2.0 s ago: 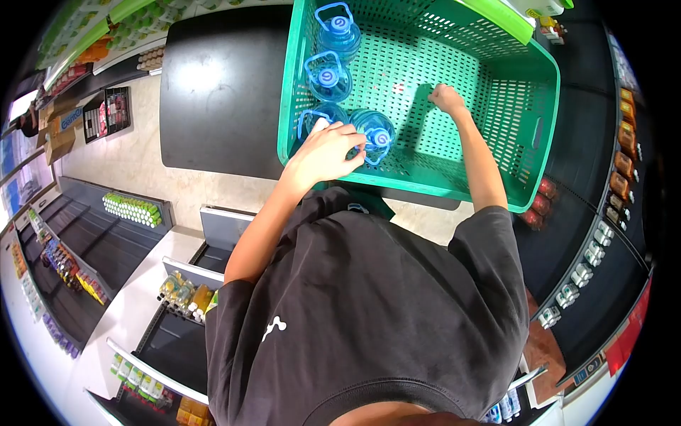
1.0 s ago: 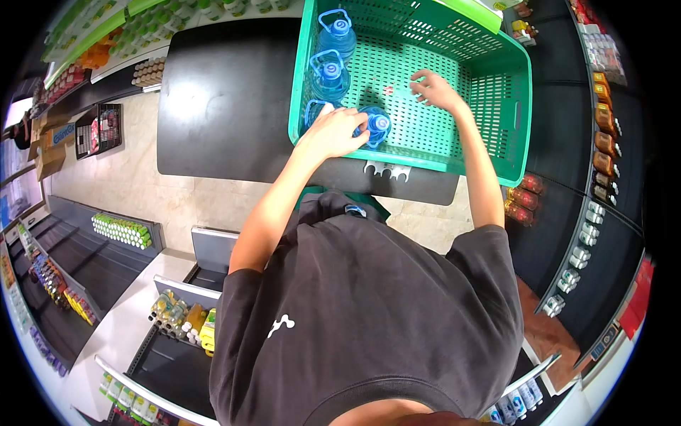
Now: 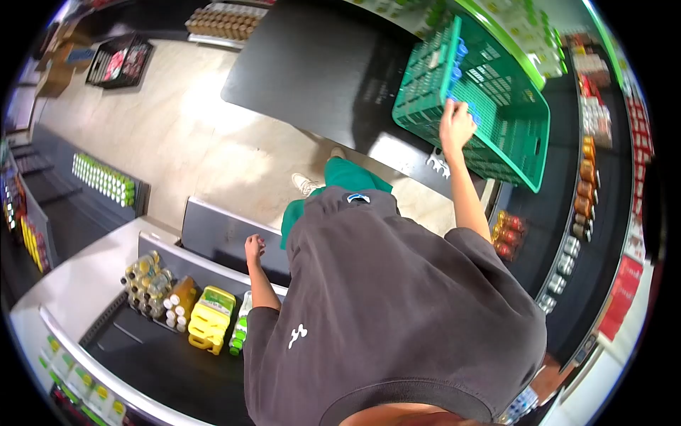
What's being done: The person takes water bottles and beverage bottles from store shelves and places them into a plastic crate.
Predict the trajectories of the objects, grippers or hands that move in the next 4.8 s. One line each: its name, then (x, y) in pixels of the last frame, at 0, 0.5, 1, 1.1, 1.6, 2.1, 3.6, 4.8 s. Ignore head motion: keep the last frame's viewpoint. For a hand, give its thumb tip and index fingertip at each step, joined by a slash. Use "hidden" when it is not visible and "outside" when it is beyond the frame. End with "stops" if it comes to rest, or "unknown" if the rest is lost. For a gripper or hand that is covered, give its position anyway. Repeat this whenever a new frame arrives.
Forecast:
left hand: (258, 234)/(260, 236) (256, 216)/(256, 216) (191, 131)/(195, 133) (189, 124)/(191, 125) (149, 126)/(153, 131) (111, 115)/(116, 117) unknown
right hand: (449, 101)/(455, 109) (464, 102)/(467, 109) (467, 106)/(464, 117) (468, 106)/(467, 118) (270, 21)/(273, 22) (153, 47)/(159, 44) unknown

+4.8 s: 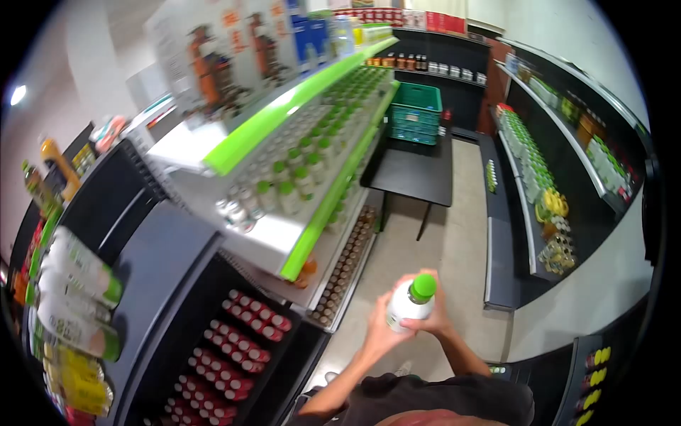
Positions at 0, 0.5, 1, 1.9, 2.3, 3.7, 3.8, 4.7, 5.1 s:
white coconut water bottle with green cap: (410, 304) (518, 329) (533, 260) (528, 166) (518, 148) (425, 92) (420, 96) (418, 115) (424, 112)
left hand: (419, 325)/(394, 292) (507, 348)/(517, 320) (522, 274)/(528, 249) (524, 176)/(522, 160) (518, 155)/(514, 142) (429, 96)/(422, 88) (426, 102)/(419, 95) (425, 109)/(422, 108) (440, 116)/(439, 114)
right hand: (399, 325)/(416, 278) (528, 324)/(530, 314) (538, 250)/(544, 238) (530, 155)/(531, 149) (520, 139)/(521, 134) (428, 85)/(425, 89) (422, 89)/(419, 91) (420, 116)/(413, 118) (422, 108)/(416, 109)

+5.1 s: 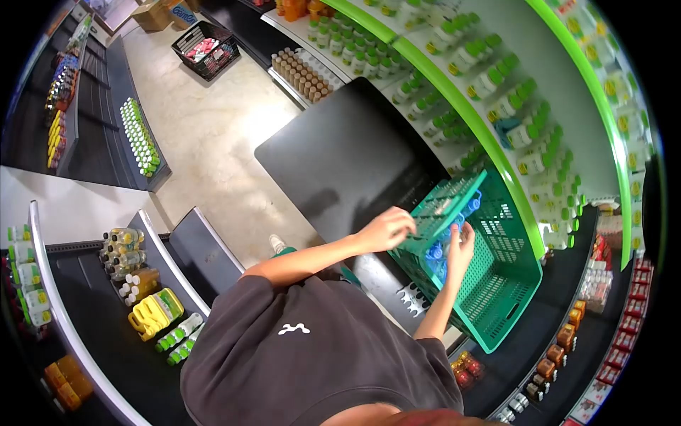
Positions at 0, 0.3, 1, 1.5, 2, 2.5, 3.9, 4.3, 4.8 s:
left hand: (404, 230)/(409, 231) (255, 210)/(256, 212) (208, 179)/(209, 181) (179, 135)/(181, 138) (160, 140)/(162, 145) (189, 46)/(191, 49) outside outside outside
right hand: (454, 226)/(463, 224) (413, 211)/(435, 207) (415, 192)/(422, 203) (193, 102)/(197, 103) (234, 73)/(240, 79) (218, 64)/(219, 69) outside outside outside

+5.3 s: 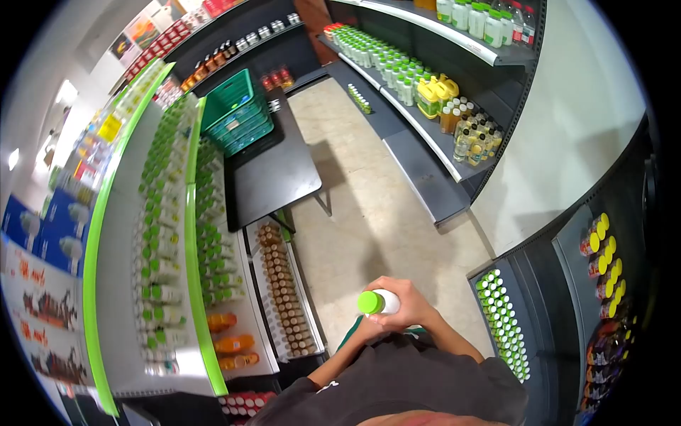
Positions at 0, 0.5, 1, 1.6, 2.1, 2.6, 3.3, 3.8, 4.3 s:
white coconut water bottle with green cap: (380, 302) (317, 221) (347, 146) (345, 88) (308, 73) (261, 62) (239, 96) (249, 102) (247, 98)
left hand: (401, 328)/(397, 306) (338, 235)/(330, 218) (353, 160)/(350, 145) (351, 98)/(343, 87) (314, 75)/(304, 74) (260, 69)/(250, 65) (244, 87)/(233, 92) (247, 90)/(242, 94) (255, 82)/(249, 82)
right hand: (373, 317)/(370, 295) (303, 215)/(296, 198) (336, 133)/(335, 124) (338, 75)/(335, 71) (301, 64)/(299, 66) (257, 55)/(252, 59) (239, 96)/(238, 101) (256, 100)/(248, 110) (248, 93)/(244, 104)

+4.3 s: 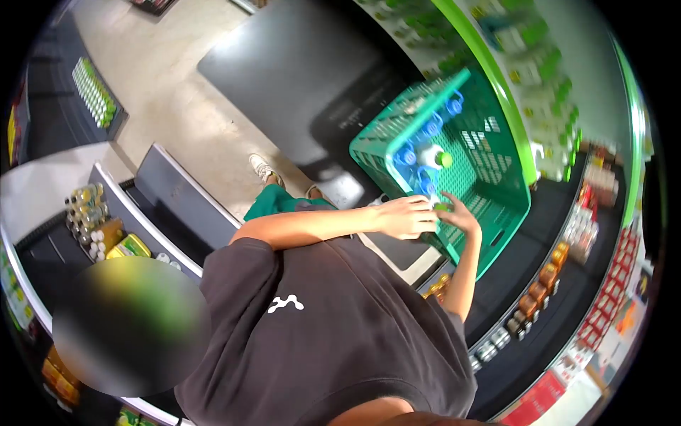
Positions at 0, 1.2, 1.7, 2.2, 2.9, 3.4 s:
left hand: (419, 236)/(432, 229) (173, 221)/(181, 226) (102, 134)/(106, 135) (103, 111)/(106, 114) (112, 0)/outside unknown
right hand: (436, 214)/(441, 194) (236, 129)/(240, 130) (148, 43)/(154, 42) (159, 55)/(165, 60) outside unknown

